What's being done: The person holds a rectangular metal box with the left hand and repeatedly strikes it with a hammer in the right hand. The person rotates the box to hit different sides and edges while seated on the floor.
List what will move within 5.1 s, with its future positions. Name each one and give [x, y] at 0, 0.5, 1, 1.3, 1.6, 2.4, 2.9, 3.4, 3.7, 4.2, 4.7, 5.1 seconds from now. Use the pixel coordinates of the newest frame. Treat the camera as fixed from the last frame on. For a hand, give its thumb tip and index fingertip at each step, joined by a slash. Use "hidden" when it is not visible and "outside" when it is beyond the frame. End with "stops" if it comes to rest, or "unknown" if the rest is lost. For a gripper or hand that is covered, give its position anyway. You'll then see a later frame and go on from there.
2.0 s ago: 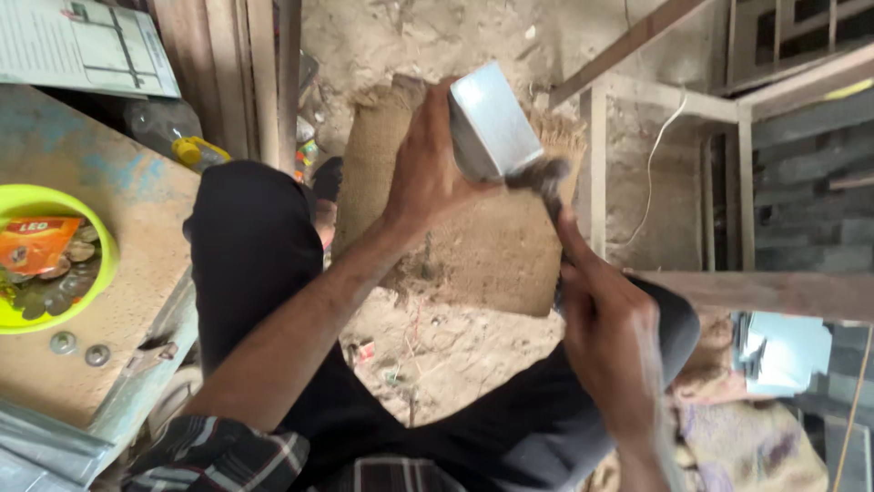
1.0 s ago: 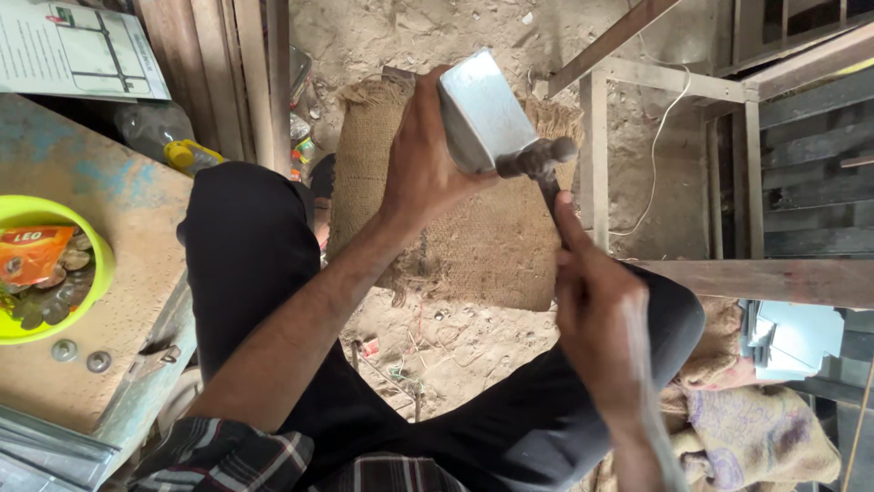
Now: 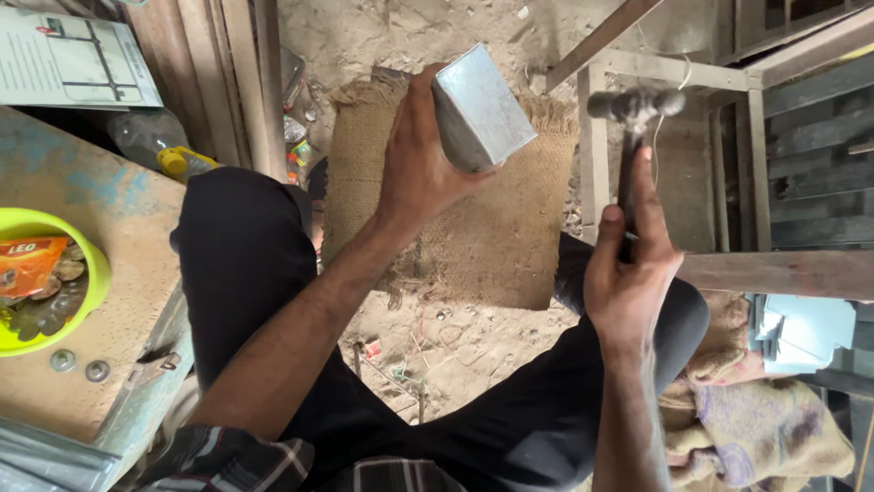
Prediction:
rectangular sheet metal box: [481, 111] [479, 160] [460, 221] stops
ball-peen hammer: [632, 153] [601, 215] [590, 186] [553, 191] [687, 155] [594, 207] [571, 230] [581, 256] [574, 242] [563, 230] [563, 207] [574, 202]
left hand: [498, 171]/[435, 64] [514, 167]/[449, 44] [498, 209]/[481, 180] [495, 210]/[478, 186] [492, 208]/[477, 188] [493, 207]/[475, 188] [494, 212]/[479, 190] [496, 214]/[478, 191] [493, 209]/[475, 188] [492, 211]/[475, 187] [492, 212]/[473, 191] [493, 215]/[477, 195]
right hand: [611, 205]/[640, 159] [587, 250]/[610, 213] [600, 234]/[612, 190] [576, 237]/[582, 189] [667, 225]/[693, 171] [599, 271]/[611, 214] [575, 301]/[586, 242] [580, 313]/[599, 263] [568, 295]/[595, 241] [568, 280]/[590, 234] [581, 262]/[587, 204] [575, 259]/[587, 206]

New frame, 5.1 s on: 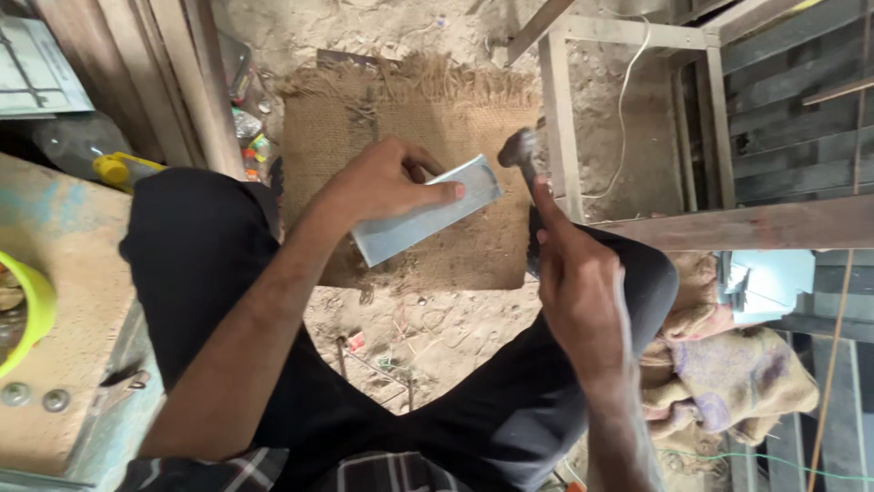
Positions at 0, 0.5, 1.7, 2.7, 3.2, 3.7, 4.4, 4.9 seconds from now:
rectangular sheet metal box: [427, 212] [430, 220] [387, 162] [425, 101] [440, 118] [447, 117] stops
ball-peen hammer: [534, 183] [595, 251] [499, 201] [511, 239] [500, 235] [618, 197] [525, 198] [659, 162]
left hand: [459, 203]/[443, 183] [459, 213]/[436, 191] [441, 199]/[408, 102] [456, 157]/[369, 50] [476, 169]/[377, 79] [472, 168]/[388, 84] [481, 168]/[390, 80] [479, 169]/[393, 86]
right hand: [541, 241]/[547, 186] [571, 301]/[600, 258] [507, 251]/[519, 197] [525, 288]/[529, 234] [518, 280]/[518, 227] [604, 248]/[629, 203] [544, 251]/[555, 201] [636, 213]/[675, 163]

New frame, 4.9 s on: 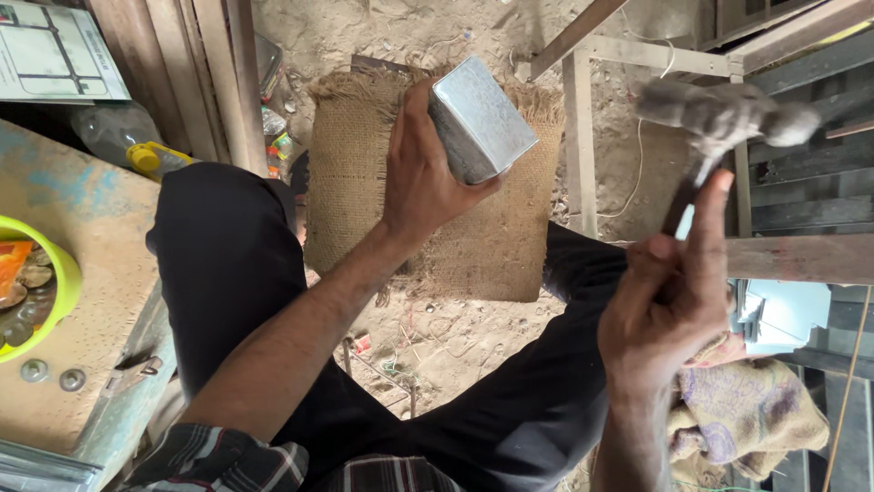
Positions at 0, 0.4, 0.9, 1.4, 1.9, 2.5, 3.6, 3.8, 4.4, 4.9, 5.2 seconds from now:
rectangular sheet metal box: [479, 122] [488, 124] [450, 116] [514, 151] [491, 175] [487, 191] [493, 196] [490, 199] [487, 201] [453, 123] [457, 141]
ball-peen hammer: [694, 183] [633, 162] [586, 207] [566, 201] [607, 166] [664, 141] [574, 163] [716, 149] [596, 230] [639, 262] [613, 264]
left hand: [502, 176]/[427, 89] [504, 180]/[444, 85] [492, 153]/[520, 137] [523, 212]/[491, 95] [471, 250]/[488, 111] [459, 258]/[499, 133] [463, 261]/[500, 139] [463, 262]/[496, 142] [464, 265]/[499, 145] [476, 210]/[491, 118] [496, 205]/[494, 127]
right hand: [665, 232]/[710, 186] [618, 204]/[641, 160] [579, 226]/[591, 193] [558, 227]/[569, 195] [609, 219]/[606, 174] [668, 212]/[664, 175] [596, 237]/[597, 179] [688, 215]/[728, 152] [615, 271]/[642, 222] [624, 304]/[658, 261] [600, 310]/[632, 266]

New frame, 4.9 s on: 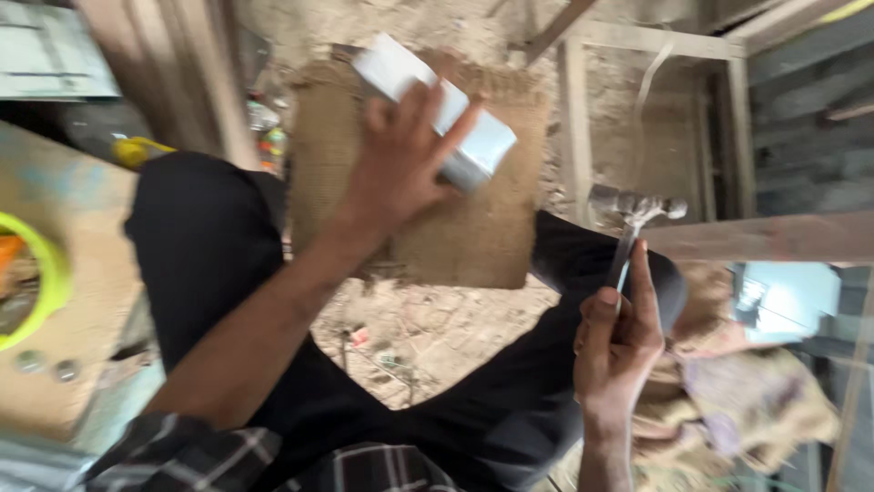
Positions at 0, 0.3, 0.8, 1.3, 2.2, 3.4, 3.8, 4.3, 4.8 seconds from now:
rectangular sheet metal box: [436, 112] [442, 131] [445, 185] [443, 186] [441, 186] [443, 211] [471, 104] stops
ball-peen hammer: [624, 250] [599, 253] [765, 256] [695, 244] [578, 226] [615, 263] [598, 248] [720, 162] [728, 98]
left hand: [463, 201]/[473, 106] [483, 195]/[480, 116] [488, 215]/[475, 133] [484, 219]/[478, 144] [484, 224]/[478, 102] [472, 269]/[463, 163] [498, 171]/[417, 50] [485, 164]/[422, 77] [485, 168]/[424, 76]
right hand: [609, 294]/[645, 249] [586, 300]/[619, 255] [691, 303]/[766, 275] [644, 295]/[704, 255] [565, 284]/[588, 232] [592, 311]/[633, 271] [589, 301]/[620, 251] [687, 224]/[735, 175] [687, 191]/[697, 143]

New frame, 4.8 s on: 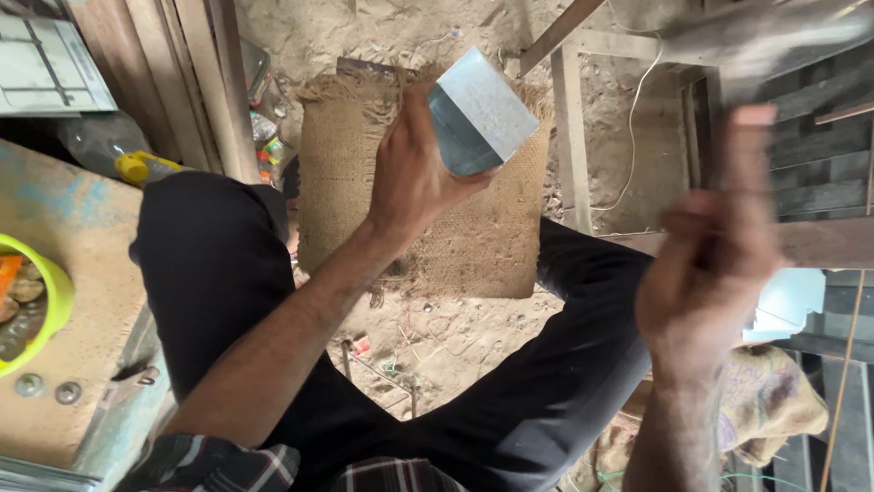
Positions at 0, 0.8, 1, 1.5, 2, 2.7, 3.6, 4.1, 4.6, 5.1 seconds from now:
rectangular sheet metal box: [481, 113] [480, 111] [486, 115] [481, 114] [485, 110] [481, 111] [485, 114] [492, 111] [495, 105] [503, 127]
ball-peen hammer: [737, 109] [578, 159] [680, 153] [657, 158] [553, 183] [633, 133] [611, 91] [664, 133] [499, 279] [625, 273]
left hand: [492, 174]/[432, 86] [494, 174]/[432, 82] [496, 179]/[437, 86] [495, 177]/[431, 83] [496, 175]/[433, 78] [490, 175]/[431, 78] [497, 177]/[436, 76] [498, 177]/[438, 73] [502, 178]/[443, 70] [514, 172]/[455, 65]
right hand: [698, 198]/[708, 153] [593, 231]/[592, 177] [665, 238]/[690, 186] [634, 230]/[654, 169] [574, 246]/[566, 205] [628, 214]/[650, 157] [630, 156]/[640, 89] [655, 219]/[681, 160] [549, 323]/[518, 283] [620, 320]/[651, 269]

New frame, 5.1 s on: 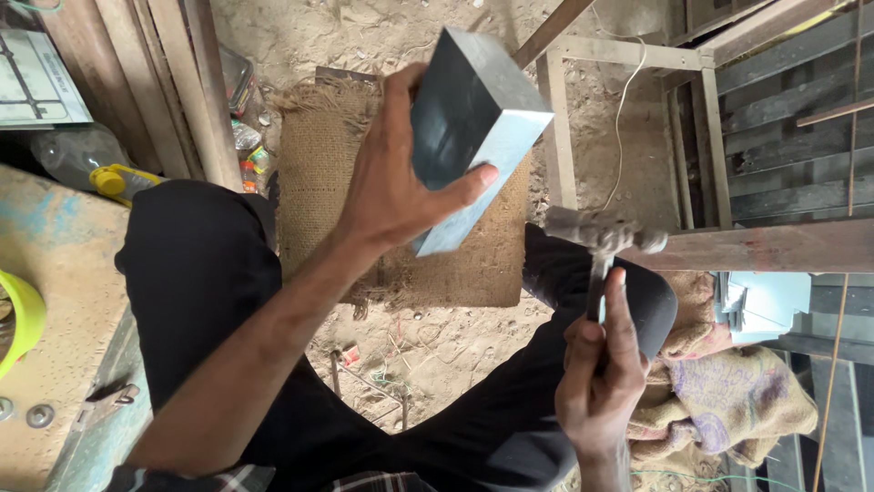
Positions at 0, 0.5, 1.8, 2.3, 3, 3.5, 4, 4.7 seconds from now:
rectangular sheet metal box: [475, 134] [449, 250] [406, 199] [451, 223] [438, 216] [445, 211] [444, 212] [465, 162]
ball-peen hammer: [599, 276] [608, 254] [506, 129] [561, 240] [546, 222] [554, 164] [561, 152] [558, 166]
left hand: [486, 178]/[425, 73] [456, 225]/[414, 159] [447, 227]/[404, 155] [465, 251]/[453, 199] [465, 235]/[434, 179] [457, 239]/[430, 183] [460, 242]/[430, 180] [478, 238]/[448, 190]
right hand: [596, 323]/[624, 272] [603, 304]/[629, 252] [526, 171]/[519, 121] [559, 277]/[589, 227] [563, 269]/[571, 217] [566, 234]/[569, 189] [575, 209]/[577, 158] [558, 204]/[569, 168]

